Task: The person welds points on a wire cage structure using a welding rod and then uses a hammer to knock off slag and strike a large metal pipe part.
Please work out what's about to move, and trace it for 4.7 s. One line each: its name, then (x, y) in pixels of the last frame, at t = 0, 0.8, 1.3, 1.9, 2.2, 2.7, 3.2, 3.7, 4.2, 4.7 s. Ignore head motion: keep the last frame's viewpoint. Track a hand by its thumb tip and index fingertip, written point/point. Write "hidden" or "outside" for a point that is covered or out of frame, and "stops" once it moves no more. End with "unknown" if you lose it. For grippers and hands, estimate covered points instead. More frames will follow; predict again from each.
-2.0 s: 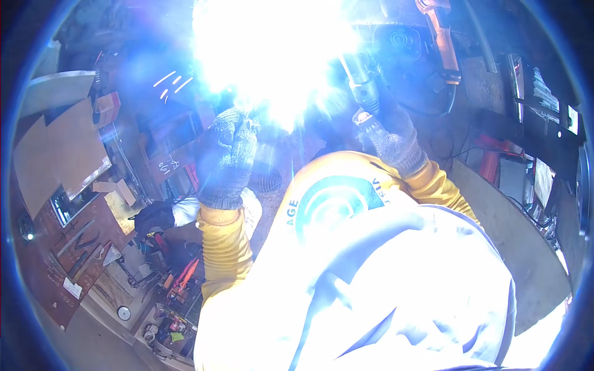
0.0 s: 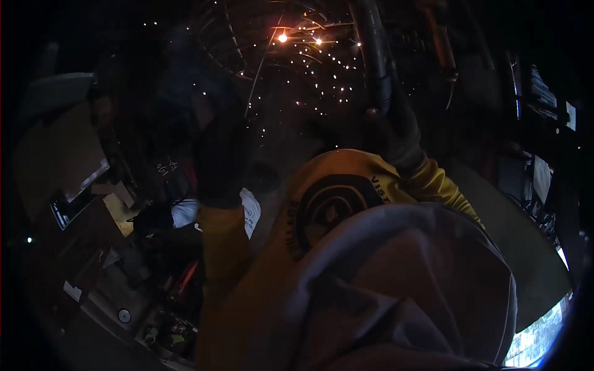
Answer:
welding electrode holder: (374, 54) (450, 58) hidden hidden hidden hidden (531, 98) stops
thin metal rod: (261, 68) (262, 67) (263, 66) (259, 63) (257, 73) (255, 84) (174, 38) outside outside outside
metal-handled hammer: (478, 30) (478, 30) (478, 30) (478, 30) (478, 30) (478, 30) outside (496, 15) (350, 71) (346, 70)
left hand: (245, 126)/(240, 112) (251, 121)/(247, 105) (251, 118)/(245, 102) (247, 115)/(243, 101) (246, 128)/(239, 109) (233, 150)/(230, 129) (199, 106)/(189, 88) (197, 8)/(187, 3) outside outside
right hand: (369, 111)/(378, 72) (420, 117)/(438, 81) (566, 150)/(566, 146) unknown

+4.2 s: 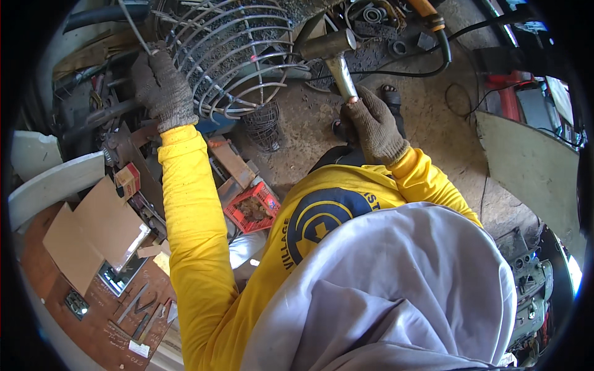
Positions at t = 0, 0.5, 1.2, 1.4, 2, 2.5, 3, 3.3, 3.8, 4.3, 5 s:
thin metal rod: (133, 26) (125, 24) (120, 29) (120, 30) (120, 32) (120, 28) (118, 33) (127, 29) (140, 42) (231, 131) (246, 118)
metal-handled hammer: (338, 63) (334, 63) (347, 75) (332, 67) (344, 57) (329, 69) (348, 64) (349, 15) outside outside outside
left hand: (158, 50)/(154, 47) (155, 55)/(149, 56) (158, 67)/(154, 57) (159, 70)/(153, 58) (158, 70)/(155, 59) (159, 69)/(153, 59) (157, 67)/(149, 63) (156, 55)/(153, 57) (158, 63)/(153, 63) (235, 197)/(225, 176) (259, 170)/(249, 148)
right hand: (347, 99)/(338, 101) (350, 95)/(335, 92) (347, 99)/(333, 92) (343, 94)/(332, 91) (362, 85)/(342, 89) (353, 89)/(339, 91) (360, 94)/(356, 101) (356, 47)/(358, 15) outside (334, 74)/(331, 56) (300, 55)/(282, 70)

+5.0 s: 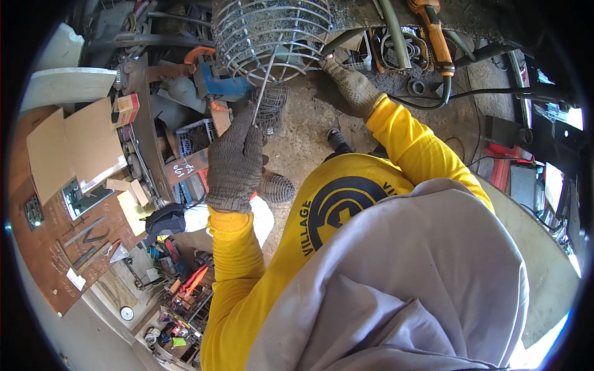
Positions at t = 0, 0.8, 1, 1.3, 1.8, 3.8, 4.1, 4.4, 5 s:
thin metal rod: (265, 85) (272, 84) (271, 86) (267, 80) (264, 73) (279, 75) (277, 75) (276, 74) (283, 76)
left hand: (257, 131)/(255, 110) (264, 130)/(259, 109) (267, 128)/(260, 111) (261, 122)/(256, 102) (252, 112)/(256, 93) (271, 124)/(268, 105) (269, 123)/(265, 103) (269, 122)/(265, 105) (279, 126)/(273, 107)
right hand: (328, 55)/(308, 62) (331, 53)/(306, 60) (336, 53)/(309, 60) (339, 50)/(312, 56) (354, 58)/(324, 67) (331, 50)/(307, 47) stops

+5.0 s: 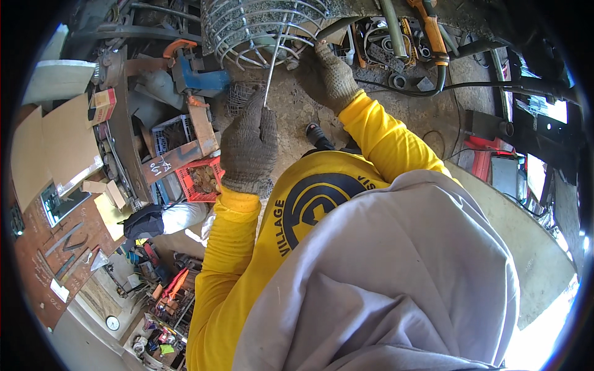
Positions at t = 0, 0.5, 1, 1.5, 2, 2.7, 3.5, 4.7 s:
thin metal rod: (275, 60) (272, 61) (269, 63) (263, 61) (267, 59) (271, 52) (265, 59) (265, 62)
left hand: (268, 112)/(262, 93) (262, 111)/(253, 95) (258, 112)/(250, 97) (251, 106)/(243, 93) (254, 103)/(248, 89) (256, 101)/(251, 86) (252, 107)/(245, 98) (253, 106)/(246, 96)
right hand: (322, 40)/(299, 35) (322, 39)/(297, 38) (344, 48)/(310, 53) (322, 38)/(298, 39) (327, 37)/(309, 35) (342, 55)/(320, 60) (320, 39)/(289, 45) (320, 40)/(293, 39)

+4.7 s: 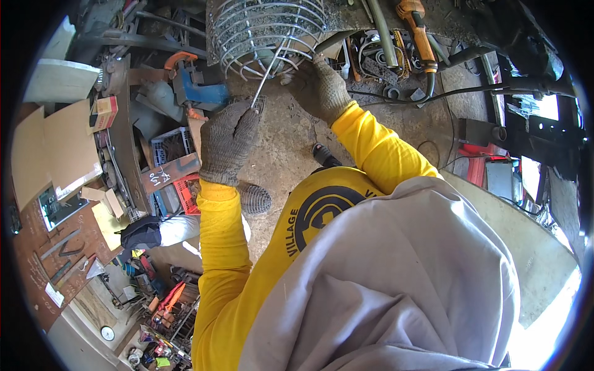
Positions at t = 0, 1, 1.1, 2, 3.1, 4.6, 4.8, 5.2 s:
welding electrode holder: (538, 86) (529, 83) (543, 86) (566, 108) (347, 70) (336, 69) (334, 70) (342, 70)
left hand: (255, 114)/(249, 104) (245, 116)/(243, 108) (240, 117)/(239, 110) (256, 114)/(251, 105) (254, 116)/(249, 106) stops
right hand: (317, 53)/(292, 53) (517, 86)/(528, 100) (514, 78)/(524, 91) (544, 113)/(541, 95) (354, 115)/(367, 80) (342, 115)/(358, 80) (342, 114)/(358, 77) (346, 114)/(361, 82)

